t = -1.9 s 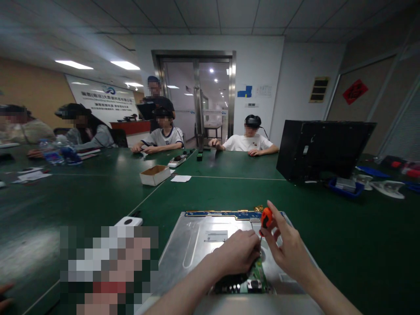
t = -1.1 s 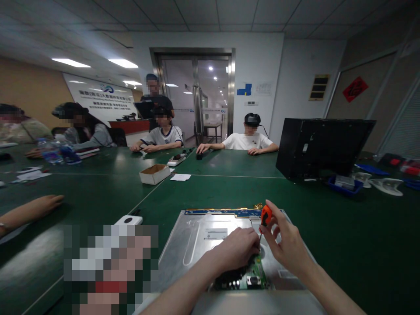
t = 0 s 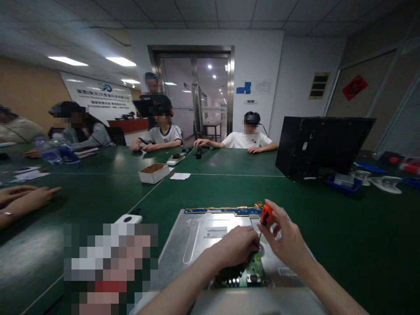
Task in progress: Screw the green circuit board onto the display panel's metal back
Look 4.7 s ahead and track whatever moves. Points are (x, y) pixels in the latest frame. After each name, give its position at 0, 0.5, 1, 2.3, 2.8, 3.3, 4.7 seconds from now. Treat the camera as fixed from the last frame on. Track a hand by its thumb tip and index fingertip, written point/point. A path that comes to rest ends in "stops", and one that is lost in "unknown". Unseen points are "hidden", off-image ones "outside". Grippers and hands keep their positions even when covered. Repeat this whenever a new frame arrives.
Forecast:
orange and black screwdriver: (264, 220) (269, 218) (270, 217) (277, 218) (283, 225) (281, 227) (283, 229)
left hand: (254, 249)/(259, 249) (253, 250)/(257, 249) (230, 212)/(233, 214) (259, 273)/(262, 275) (261, 286)/(270, 281) (263, 296)/(268, 290) (266, 288)/(267, 292)
right hand: (262, 223)/(264, 202) (265, 222)/(271, 200) (265, 222)/(271, 199) (273, 220)/(279, 197) (277, 228)/(284, 202) (274, 229)/(281, 204) (277, 231)/(282, 207)

